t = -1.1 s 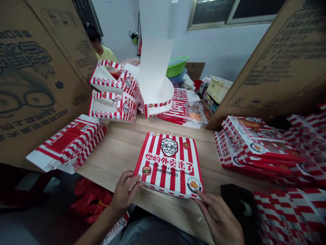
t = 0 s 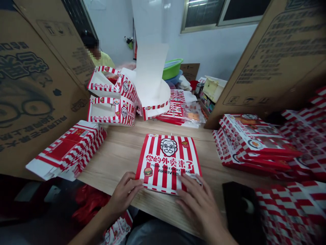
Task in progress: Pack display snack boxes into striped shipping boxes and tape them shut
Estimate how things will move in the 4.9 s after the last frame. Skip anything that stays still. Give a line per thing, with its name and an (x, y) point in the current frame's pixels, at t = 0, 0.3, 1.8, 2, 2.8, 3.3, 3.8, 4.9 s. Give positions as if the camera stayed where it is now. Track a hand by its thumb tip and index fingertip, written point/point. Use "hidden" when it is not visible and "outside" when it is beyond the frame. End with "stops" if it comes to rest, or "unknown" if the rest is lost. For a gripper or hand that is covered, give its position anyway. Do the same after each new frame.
red-striped shipping box with printed lid: (169, 164) (172, 165) (174, 162) (175, 162) (177, 158) (174, 153) (174, 154) (179, 152)
black tape dispenser: (243, 211) (243, 211) (243, 211) (243, 211) (243, 211) (250, 215) (217, 179) (206, 160)
left hand: (140, 186)/(144, 183) (142, 189)/(143, 180) (148, 187)/(140, 172) (155, 189)/(140, 174) (170, 188)/(176, 180) (160, 174)/(168, 169) (162, 174)/(168, 169) (174, 172)/(176, 167)
right hand: (180, 196)/(177, 191) (175, 195)/(165, 185) (143, 185)/(142, 185) (144, 183)/(140, 182) (191, 198)/(185, 188) outside/(241, 233) (217, 195)/(227, 188) (210, 183)/(210, 189)

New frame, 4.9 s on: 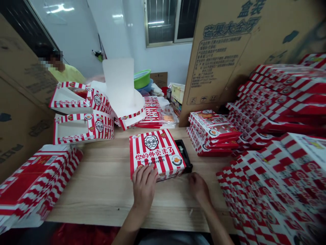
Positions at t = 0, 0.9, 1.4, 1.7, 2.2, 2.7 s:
red-striped shipping box with printed lid: (155, 155) (155, 154) (140, 160) (73, 189) (67, 188) (67, 188)
left hand: (156, 175)/(157, 170) (158, 176)/(163, 169) (144, 183)/(146, 177) (83, 204)/(82, 203) (108, 168)/(109, 164) (135, 116)/(136, 115)
right hand: (189, 176)/(190, 181) (162, 175)/(166, 185) (162, 181)/(161, 170) (118, 200)/(108, 185) (182, 178)/(179, 174) (180, 170)/(176, 166)

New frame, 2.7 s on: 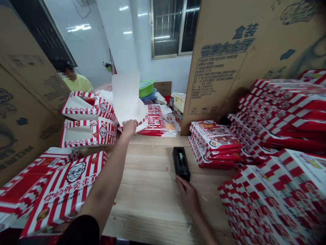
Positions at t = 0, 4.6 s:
striped shipping box with white inside: (131, 112) (152, 197)
left hand: (136, 123)/(138, 123) (115, 168)/(127, 154)
right hand: (178, 180)/(175, 176) (151, 171)/(142, 141)

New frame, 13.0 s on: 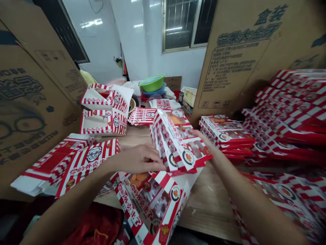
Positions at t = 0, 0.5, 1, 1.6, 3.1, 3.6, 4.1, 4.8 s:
stack of windowed snack display boxes: (152, 203) (143, 196) stops
stack of windowed snack display boxes: (178, 142) (183, 165) (186, 170) (176, 164) (180, 163) (182, 171) (180, 189) (185, 192)
left hand: (167, 169)/(164, 175) (141, 139)/(145, 138) (144, 136)/(145, 146) (139, 132)/(147, 139) (189, 200)/(198, 192) (171, 209)/(189, 205) (165, 153)/(169, 149) (162, 145)/(162, 150)
right hand: (188, 133)/(180, 137) (184, 153)/(179, 158) (186, 156)/(182, 161) (173, 150)/(169, 154) (180, 152)/(176, 159) (191, 176)/(181, 167) (200, 203)/(186, 186) (182, 161)/(185, 156)

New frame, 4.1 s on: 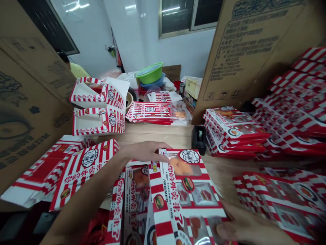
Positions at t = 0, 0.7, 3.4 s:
stack of windowed snack display boxes: (131, 201) (131, 201) (117, 217)
stack of windowed snack display boxes: (188, 201) (193, 200) (172, 200)
left hand: (169, 158)/(173, 150) (165, 147)/(164, 151) (132, 169)/(124, 151)
right hand: (215, 219)/(194, 194) (188, 164)/(190, 157) (172, 154)/(173, 145)

